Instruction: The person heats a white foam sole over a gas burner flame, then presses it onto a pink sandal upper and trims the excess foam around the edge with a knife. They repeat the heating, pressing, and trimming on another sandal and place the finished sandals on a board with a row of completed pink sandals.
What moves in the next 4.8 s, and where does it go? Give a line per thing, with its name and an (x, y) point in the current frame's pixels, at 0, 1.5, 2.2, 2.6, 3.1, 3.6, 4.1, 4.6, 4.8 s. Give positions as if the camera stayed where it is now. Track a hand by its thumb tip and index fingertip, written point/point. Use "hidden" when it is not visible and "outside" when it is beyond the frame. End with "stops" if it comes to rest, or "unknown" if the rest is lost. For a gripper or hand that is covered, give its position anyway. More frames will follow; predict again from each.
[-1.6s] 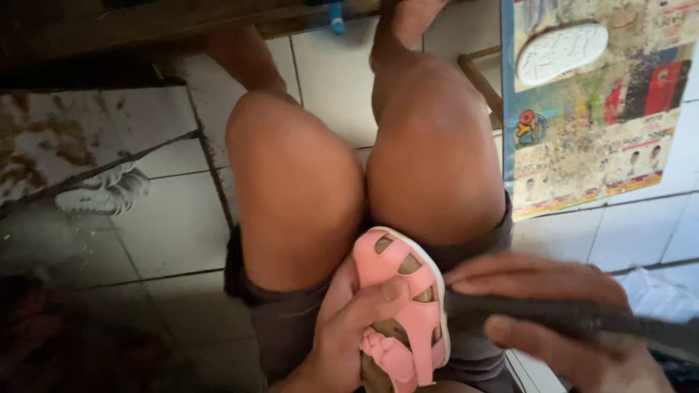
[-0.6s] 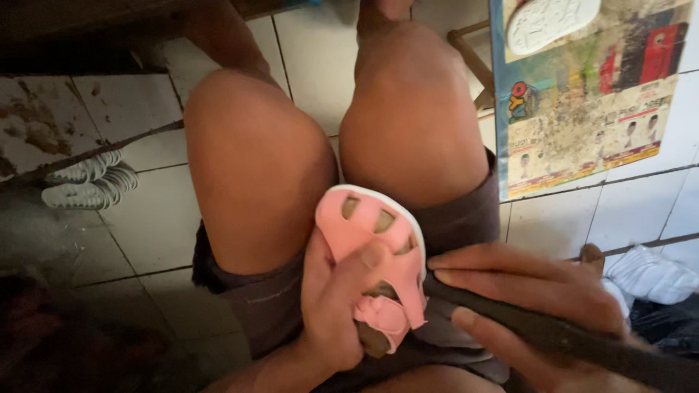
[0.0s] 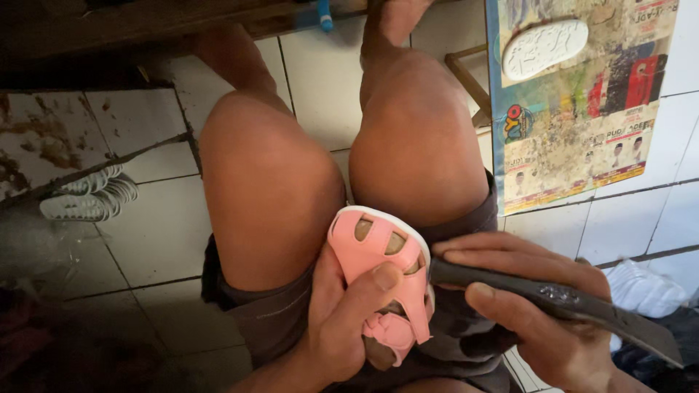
pink sandal with white sole on a wooden last: (384, 282) (417, 293) (328, 275) (344, 203) (337, 224) (345, 239) (367, 285) (361, 268) (367, 271)
dark T-shaped cobbler's hammer: (546, 301) (579, 232) (544, 276) (551, 335) (543, 306) (542, 287) (556, 299) (547, 284) (546, 268)
left hand: (394, 269)/(405, 242) (449, 325)/(426, 272) (334, 340)/(265, 163) (355, 199)/(261, 148) (381, 228)/(277, 178) (395, 256)/(295, 189) (359, 304)/(341, 188) (363, 282)/(361, 186) (375, 292)/(374, 203)
right hand: (483, 298)/(462, 261) (511, 282)/(466, 258) (532, 264)/(465, 225) (503, 296)/(463, 238) (486, 281)/(445, 248) (483, 279)/(446, 252) (500, 304)/(456, 272) (461, 290)/(434, 257) (457, 290)/(423, 258)

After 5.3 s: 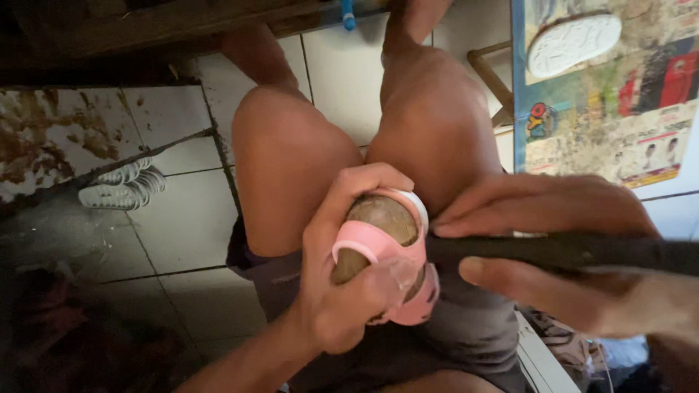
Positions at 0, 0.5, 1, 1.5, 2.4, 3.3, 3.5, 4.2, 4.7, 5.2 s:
pink sandal with white sole on a wooden last: (387, 255) (390, 258) (392, 248) (467, 294) (517, 346) (536, 299) (578, 213) (642, 227) (583, 244) (522, 289)
dark T-shaped cobbler's hammer: (568, 253) (576, 249) (613, 258) (560, 156) hidden hidden hidden hidden hidden hidden
left hand: (397, 272)/(397, 191) (386, 280)/(390, 192) (433, 284)/(422, 201) outside/(467, 210) outside/(557, 304) (539, 257)/(550, 236) (578, 254)/(577, 173) (647, 283)/outside (600, 336)/(571, 156) (555, 358)/(527, 289)
right hand: (482, 274)/(456, 235) (506, 258)/(463, 232) (502, 260)/(468, 225) (551, 142)/(568, 116) outside/(513, 231) (484, 344)/outside (588, 327)/outside (615, 230)/(666, 125) (575, 287)/(573, 195) (485, 281)/(576, 284)

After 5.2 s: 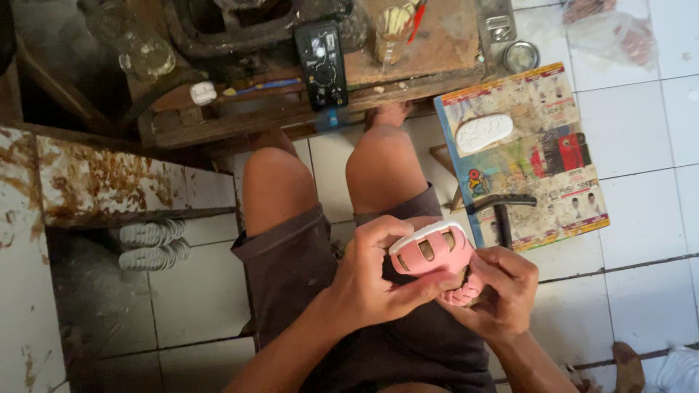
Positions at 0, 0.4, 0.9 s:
pink sandal with white sole on a wooden last: (437, 260) (508, 188) (561, 158)
left hand: (449, 285)/(416, 231) (426, 250)/(387, 179) (406, 235)/(402, 205)
right hand: (432, 284)/(479, 261) (516, 205)/(530, 200) (553, 150)/(592, 156)

